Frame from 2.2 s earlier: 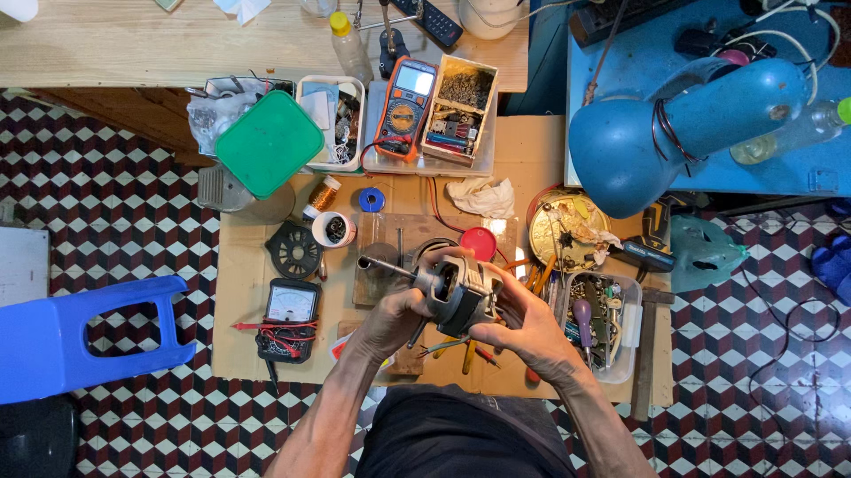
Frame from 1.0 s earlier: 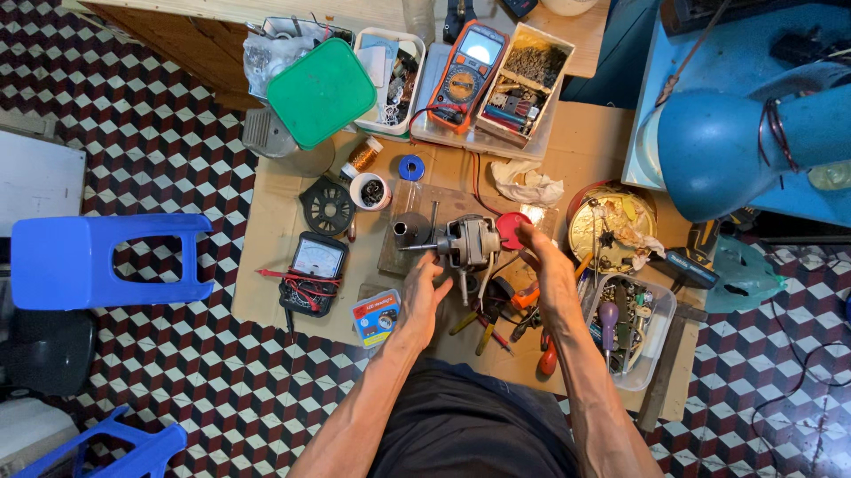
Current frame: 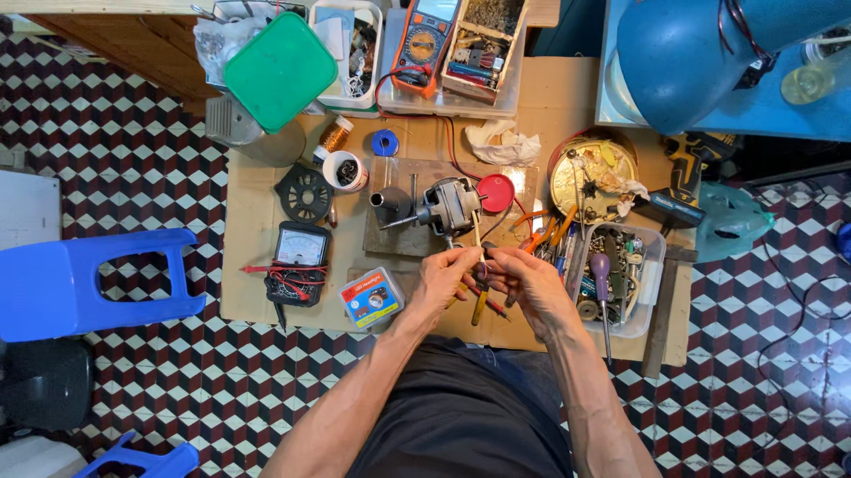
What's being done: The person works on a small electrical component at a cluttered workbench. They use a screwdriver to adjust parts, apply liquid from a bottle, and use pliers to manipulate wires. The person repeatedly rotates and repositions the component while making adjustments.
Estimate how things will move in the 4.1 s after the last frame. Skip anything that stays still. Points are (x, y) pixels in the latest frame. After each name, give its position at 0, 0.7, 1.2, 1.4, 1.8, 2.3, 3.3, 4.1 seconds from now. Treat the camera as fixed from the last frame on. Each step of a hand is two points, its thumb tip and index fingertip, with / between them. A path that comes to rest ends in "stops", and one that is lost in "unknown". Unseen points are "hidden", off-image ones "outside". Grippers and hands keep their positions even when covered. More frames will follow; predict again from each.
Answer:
right hand: (504, 254)/(490, 250) (491, 269)/(491, 268) (499, 263)/(497, 261) (500, 263)/(495, 263) (502, 259)/(502, 249) (503, 249)/(505, 231) (497, 270)/(496, 256) (495, 301)/(494, 298)

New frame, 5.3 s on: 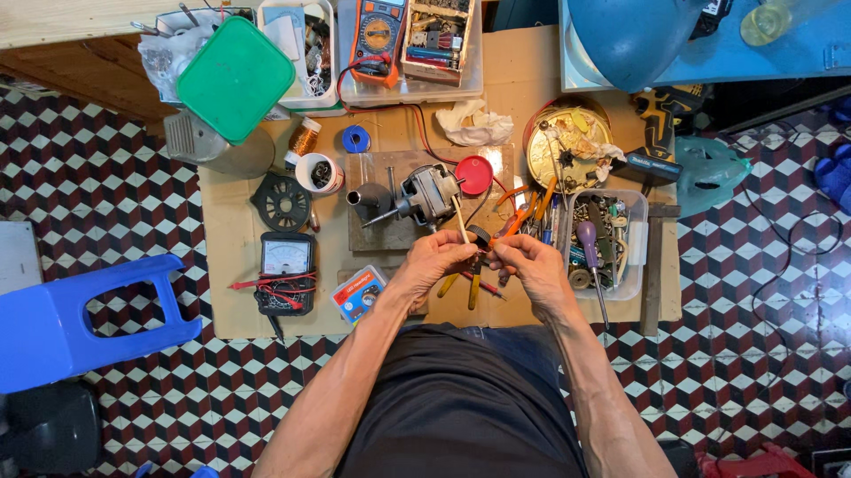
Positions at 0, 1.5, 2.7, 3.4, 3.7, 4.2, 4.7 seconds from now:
left hand: (473, 244)/(475, 237) (465, 250)/(471, 239) (457, 251)/(463, 240) (461, 249)/(463, 245) (462, 253)/(468, 254) (452, 260)/(451, 247) (444, 240)/(450, 238)
right hand: (501, 246)/(494, 248) (488, 236)/(483, 245) (478, 255)/(479, 245) (482, 245)/(475, 252) (474, 268)/(472, 267) (621, 286)/(619, 280) (570, 230)/(561, 222)

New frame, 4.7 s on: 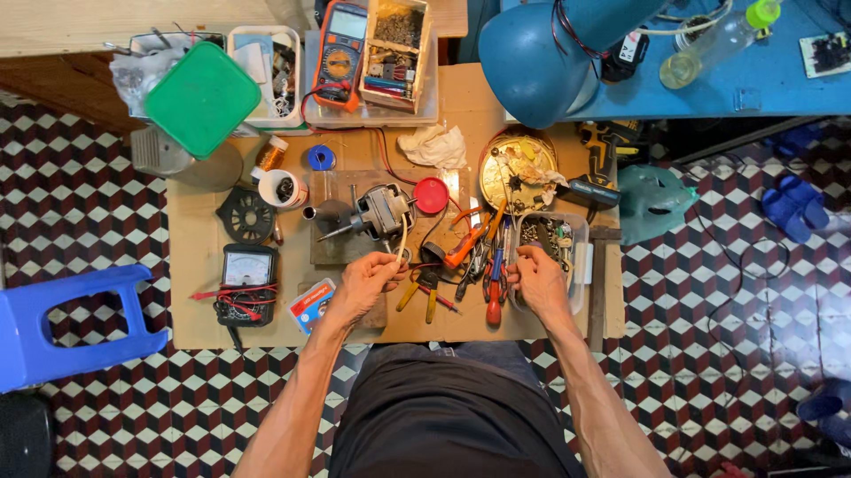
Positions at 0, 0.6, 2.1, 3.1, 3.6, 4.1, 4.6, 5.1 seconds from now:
red-handled scissors: hidden hidden hidden outside outside outside (374, 191) (478, 352)
right hand: (518, 252)/(512, 244) (530, 236)/(522, 232) (475, 251)/(474, 259) outside outside outside (414, 279)/(418, 222) (449, 345)/(479, 348)

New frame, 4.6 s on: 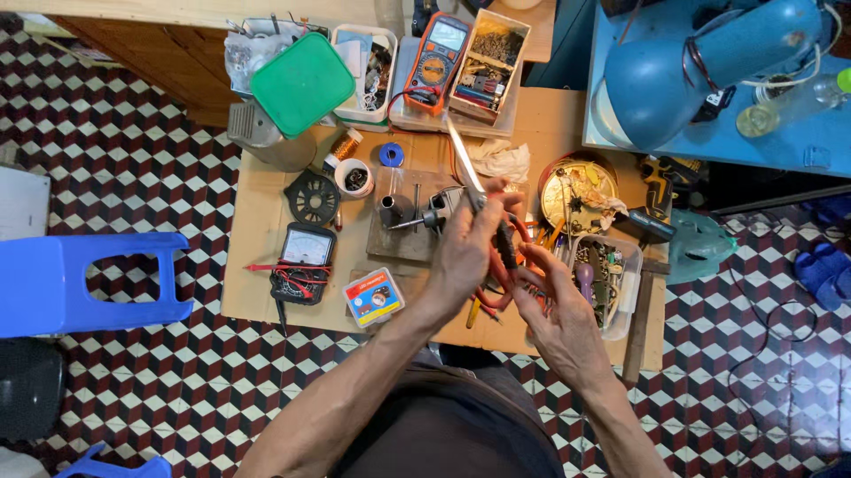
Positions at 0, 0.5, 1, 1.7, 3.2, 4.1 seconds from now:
red-handled scissors: (489, 219) (546, 381) (523, 331) (485, 319) (493, 355) (540, 285)
left hand: (495, 201)/(506, 185) (482, 280)/(467, 254) (484, 278)/(487, 269) (476, 284)/(471, 291) (481, 269)/(492, 278) (469, 286)/(470, 283)
right hand: (516, 305)/(526, 253) (519, 371)/(543, 377) (495, 342)/(519, 349) (462, 339)/(491, 336) (470, 366)/(486, 367) (522, 307)/(546, 301)

